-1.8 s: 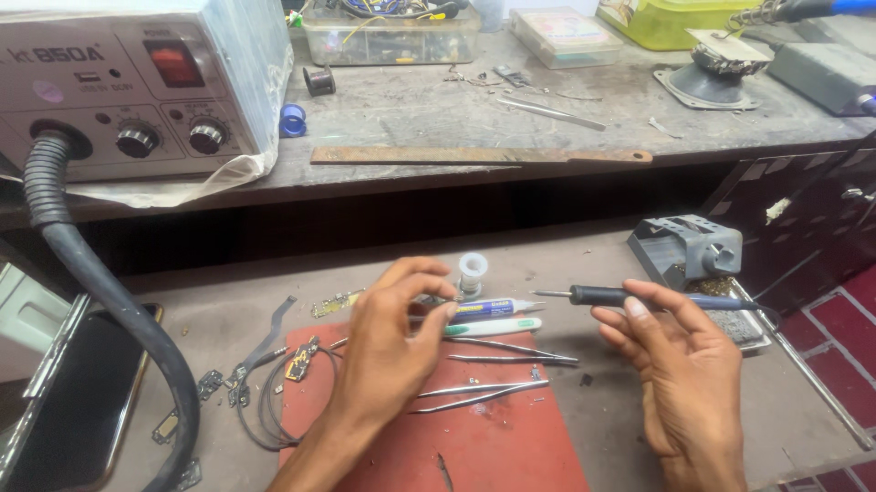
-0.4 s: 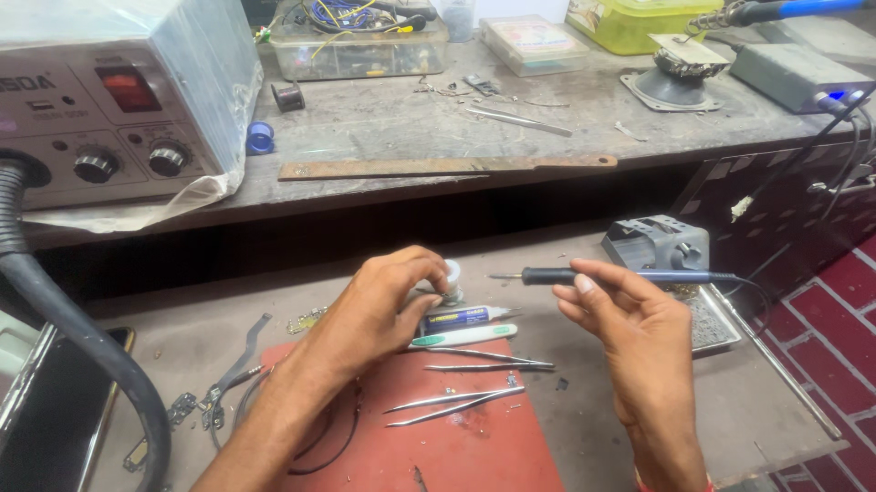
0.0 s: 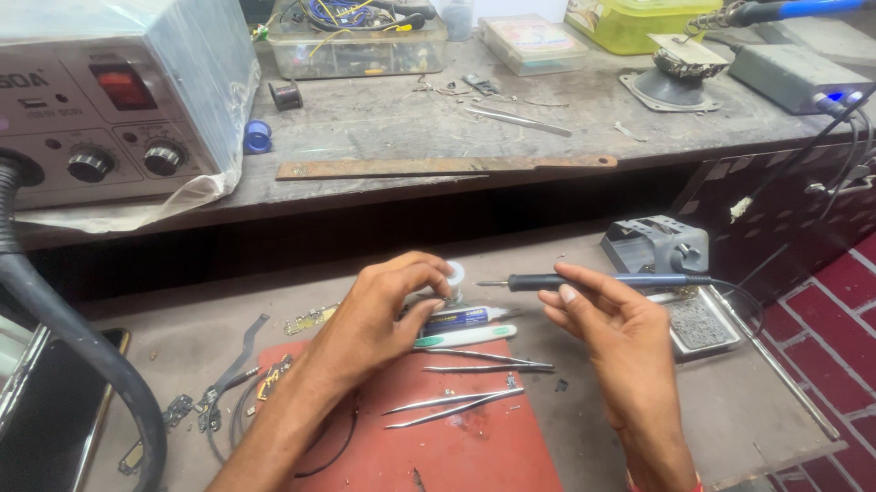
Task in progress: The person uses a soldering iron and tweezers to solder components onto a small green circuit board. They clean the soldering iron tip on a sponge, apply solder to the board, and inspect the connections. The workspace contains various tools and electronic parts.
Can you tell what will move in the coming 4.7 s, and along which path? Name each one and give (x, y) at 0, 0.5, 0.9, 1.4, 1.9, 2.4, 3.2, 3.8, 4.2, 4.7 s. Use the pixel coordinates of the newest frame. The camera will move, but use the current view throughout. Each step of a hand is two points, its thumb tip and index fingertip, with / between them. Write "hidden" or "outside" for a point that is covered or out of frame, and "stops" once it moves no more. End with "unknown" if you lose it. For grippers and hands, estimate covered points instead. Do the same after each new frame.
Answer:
right hand: (565, 292)/(561, 266) (553, 297)/(548, 269) stops

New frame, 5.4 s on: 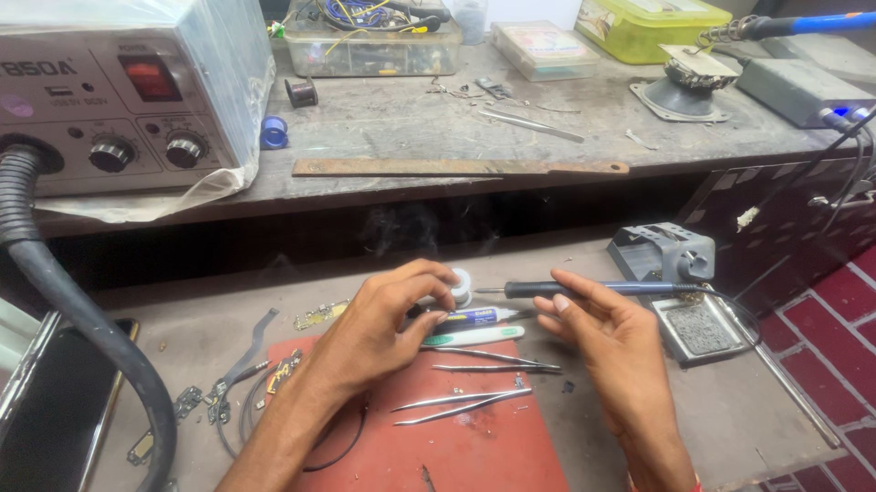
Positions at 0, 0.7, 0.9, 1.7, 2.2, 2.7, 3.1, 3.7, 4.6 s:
blue soldering iron: (593, 288) (592, 288) (594, 287) (592, 288) (593, 289) (591, 287) (609, 281) (633, 278) (657, 279)
right hand: (560, 302)/(556, 273) (559, 300)/(556, 272) (561, 300)/(557, 271) (560, 299)/(555, 271) (559, 299)/(556, 273) (559, 299)/(556, 271) (587, 285)/(579, 264) (621, 277)/(609, 263) (645, 283)/(675, 258)

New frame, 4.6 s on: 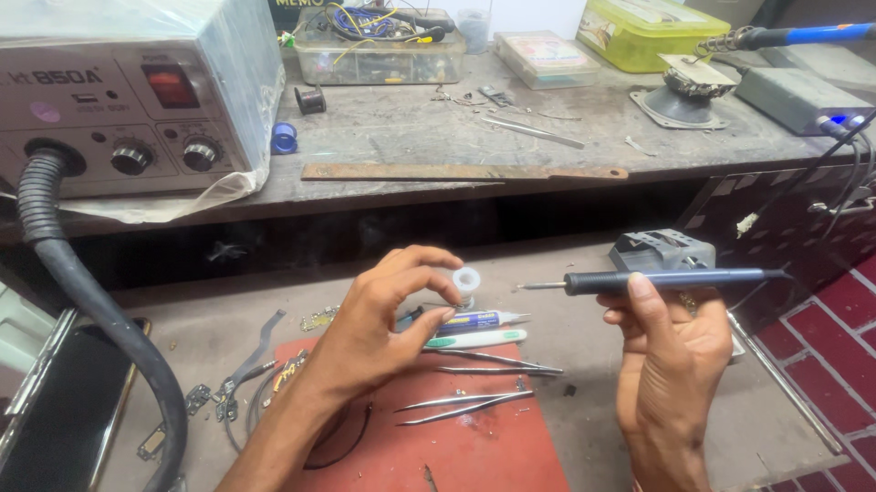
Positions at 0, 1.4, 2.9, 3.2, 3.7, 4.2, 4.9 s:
blue soldering iron: (649, 280) (602, 312) (592, 316) stops
left hand: (443, 319)/(449, 302) (442, 342)/(446, 339) (444, 347)/(448, 342) (447, 350)/(453, 345) stops
right hand: (637, 283)/(666, 259) (584, 297)/(583, 299) (558, 314)/(586, 306) stops

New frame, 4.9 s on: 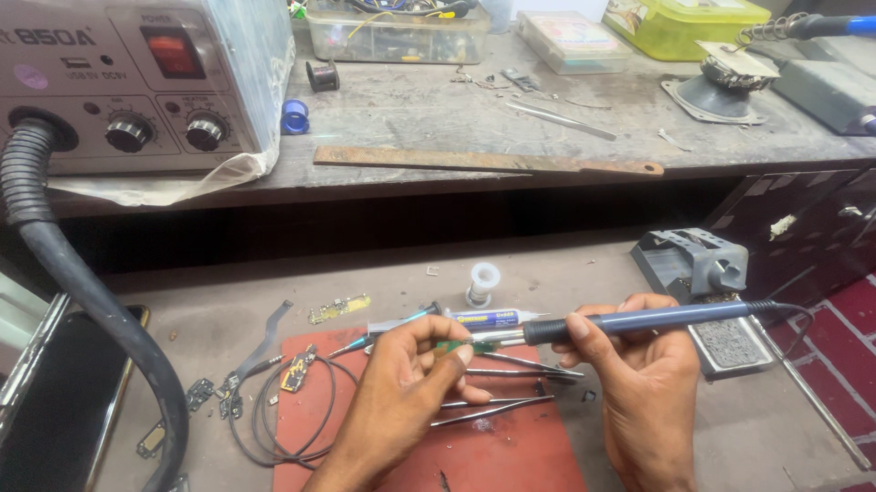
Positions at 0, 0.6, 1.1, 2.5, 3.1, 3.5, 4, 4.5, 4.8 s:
small green circuit board: (465, 347) (469, 349) (463, 346) (455, 334) stops
left hand: (468, 350)/(474, 346) (473, 354)/(479, 347) (467, 346)/(475, 343) (455, 338)/(462, 331) (453, 341)/(461, 336) (454, 338)/(460, 332) (454, 336)/(457, 333) stops
right hand: (584, 320)/(618, 308) (584, 315)/(613, 306) (579, 321)/(621, 312) (571, 344)/(615, 314) stops

